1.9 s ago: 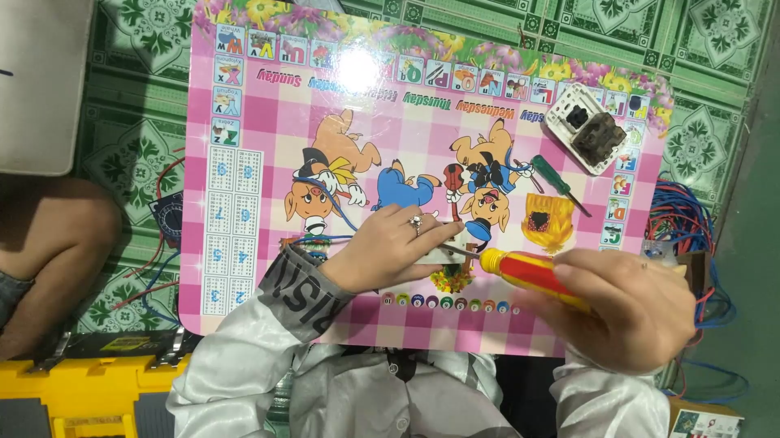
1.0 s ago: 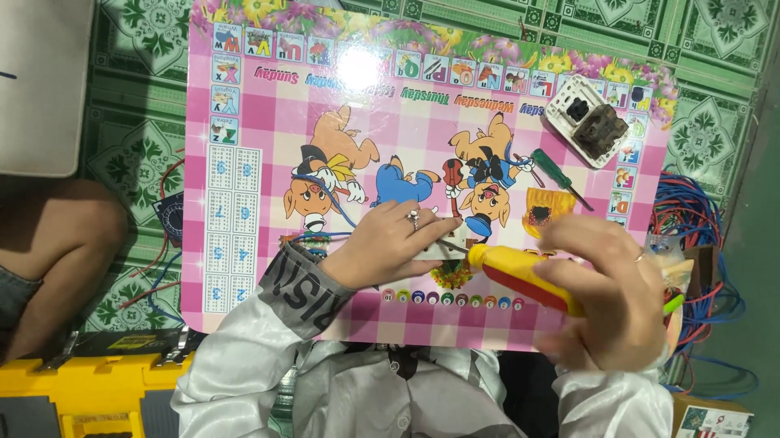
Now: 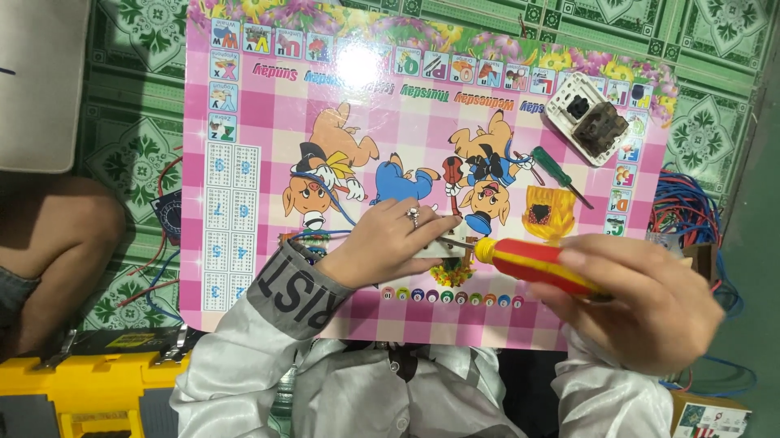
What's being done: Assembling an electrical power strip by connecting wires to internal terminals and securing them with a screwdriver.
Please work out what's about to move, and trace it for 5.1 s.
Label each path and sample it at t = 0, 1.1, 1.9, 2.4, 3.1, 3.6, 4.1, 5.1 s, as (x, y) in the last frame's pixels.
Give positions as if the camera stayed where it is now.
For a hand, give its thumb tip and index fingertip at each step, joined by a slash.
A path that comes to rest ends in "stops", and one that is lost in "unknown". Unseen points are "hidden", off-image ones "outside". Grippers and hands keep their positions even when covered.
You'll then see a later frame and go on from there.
yellow and red screwdriver: (526, 262) (522, 266) (514, 267) (522, 280) (523, 276) (512, 280) (506, 281) (516, 286)
left hand: (443, 259)/(455, 217) (442, 259)/(454, 216) (443, 257)/(460, 213) (444, 257)/(461, 215) (445, 258)/(458, 216) (450, 259)/(470, 229) (448, 245)/(455, 240) (447, 260)/(472, 227)
right hand: (531, 298)/(569, 257) (506, 297)/(565, 247) (549, 297)/(549, 277) (536, 304)/(578, 292) (518, 317)/(575, 291) (480, 325)/(536, 280) (491, 308)/(554, 288) (500, 307)/(555, 295)

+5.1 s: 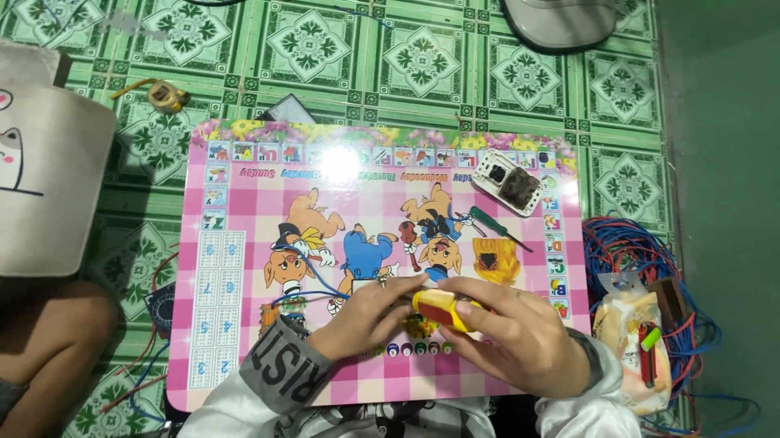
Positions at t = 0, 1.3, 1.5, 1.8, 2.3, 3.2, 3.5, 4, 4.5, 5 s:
yellow and red screwdriver: (444, 309) (447, 323) (447, 322) (454, 314) (460, 329) (475, 344) (462, 326) (447, 320) (453, 329) (448, 327)
left hand: (409, 311)/(423, 277) (414, 312)/(411, 310) (414, 315)/(431, 295) (420, 315)/(427, 307) (421, 320)/(420, 313) (420, 322)/(425, 313) (417, 318)/(432, 310) (415, 318)/(416, 312) (415, 317)/(428, 313) (417, 323)/(431, 307)
right hand: (442, 334)/(462, 306) (434, 355)/(463, 307) (470, 359)/(451, 339) (435, 328)/(468, 304) (450, 358)/(484, 325) (481, 385)/(495, 359) (458, 386)/(480, 310) (451, 400)/(468, 314) (452, 359)/(473, 318) (473, 354)/(473, 335)

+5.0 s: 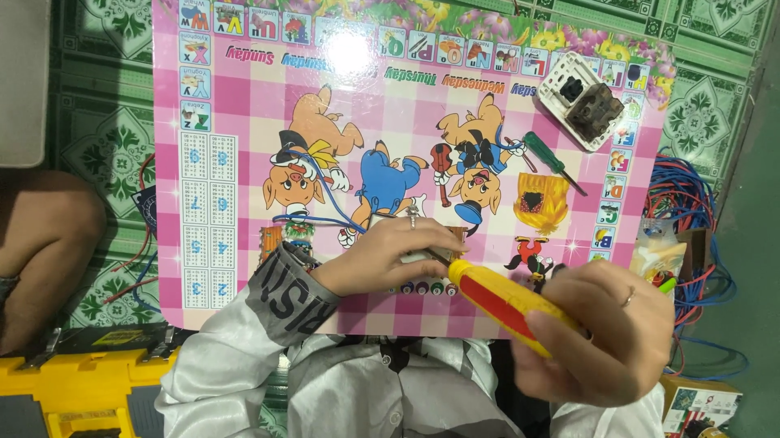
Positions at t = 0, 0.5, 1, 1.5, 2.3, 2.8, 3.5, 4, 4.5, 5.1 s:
yellow and red screwdriver: (500, 298) (501, 290) (511, 306) (503, 298) (497, 301) (502, 288) (511, 284) (495, 285) (494, 282) (500, 284)
left hand: (446, 271)/(463, 253) (449, 266)/(455, 260) (451, 275)/(454, 263) (450, 272)/(454, 257) (454, 275)/(452, 261) (448, 260)/(459, 253) (448, 260)/(457, 250) (448, 262)/(445, 255) (446, 260)/(455, 255) (446, 263)/(446, 254)
right hand: (527, 334)/(535, 317) (527, 379)/(548, 295) (525, 339)/(591, 350) (543, 349)/(553, 318) (526, 406)/(562, 378) (513, 318)/(535, 286) (508, 298)/(560, 272) (484, 316)/(543, 297) (476, 280)/(514, 274) (497, 304)/(572, 278)

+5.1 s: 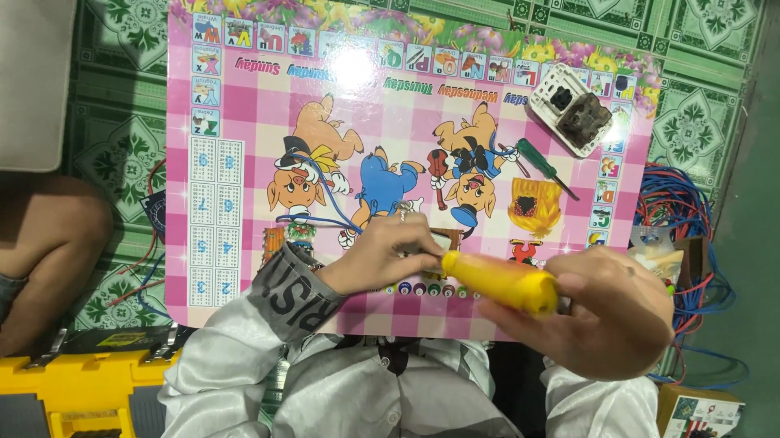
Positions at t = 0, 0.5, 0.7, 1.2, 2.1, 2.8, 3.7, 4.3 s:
yellow and red screwdriver: (490, 279) (504, 283) (525, 279) (495, 299) (568, 303) (496, 289) (478, 286) (495, 289)
white power strip with blue wire: (409, 243) (411, 253) (419, 256) (415, 249) (407, 247) (415, 248) stops
left hand: (442, 264)/(442, 255) (441, 301)/(454, 250) (449, 288)/(462, 246) (454, 269)/(443, 260) (393, 245)/(445, 215) (410, 267)/(420, 226) stops
right hand: (488, 300)/(555, 271) (511, 349)/(534, 317) (586, 348)/(568, 316) (513, 355)/(545, 307) (609, 335)/(626, 318) (477, 313)/(495, 316) (472, 325)/(507, 276) (514, 377)/(522, 305)

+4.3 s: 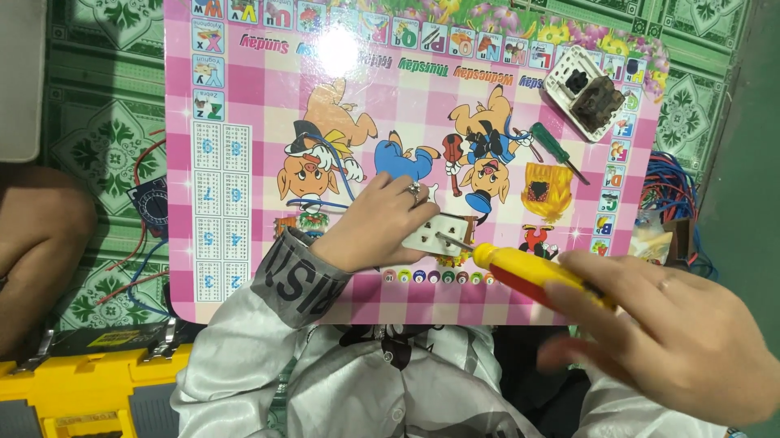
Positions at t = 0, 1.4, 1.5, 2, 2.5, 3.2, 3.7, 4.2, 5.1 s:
yellow and red screwdriver: (524, 273) (528, 283) (526, 269) (527, 261) (534, 269) (545, 256) (527, 264) (524, 261) (540, 252)
right hand: (543, 358)/(558, 287) (554, 314)/(570, 295) (534, 318)/(562, 260) (556, 299)/(552, 255) (578, 316)/(580, 265) (561, 274)/(592, 216) (561, 301)/(548, 261) (533, 302)/(547, 254) (547, 316)/(557, 287)

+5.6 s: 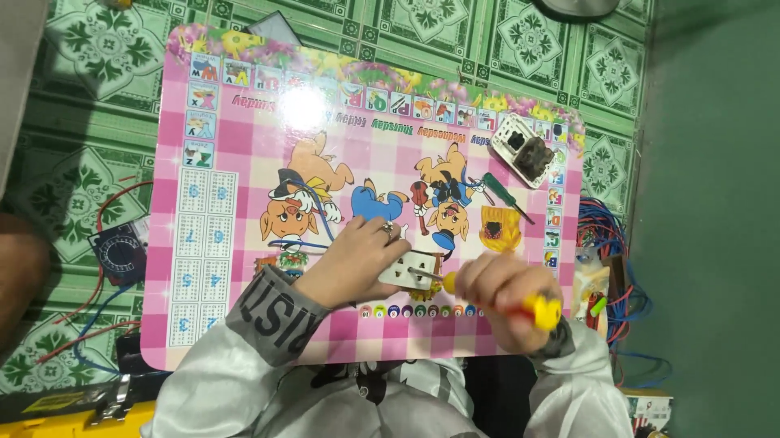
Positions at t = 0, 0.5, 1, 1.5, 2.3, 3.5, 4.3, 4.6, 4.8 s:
yellow and red screwdriver: (485, 292) (467, 272) (476, 330) (472, 297) (595, 313) (551, 240) (522, 246) (511, 258) (506, 256)
white power strip with blue wire: (400, 268) (397, 266) (401, 265) (400, 267) (403, 260) (412, 264) (398, 244) stops
left hand: (396, 288)/(405, 249) (392, 285)/(404, 247) (400, 285)/(402, 247) (396, 289)/(403, 249) (393, 274)/(408, 238) (423, 281)/(418, 240) (402, 266)/(397, 225) stops
right hand: (519, 333)/(501, 309) (491, 295)/(474, 260) (562, 431)/(504, 373) (514, 352)/(491, 290) (698, 391)/(659, 354) (614, 209)/(593, 216) (593, 242)/(569, 245) (553, 270)/(542, 266) (529, 259)/(529, 264)

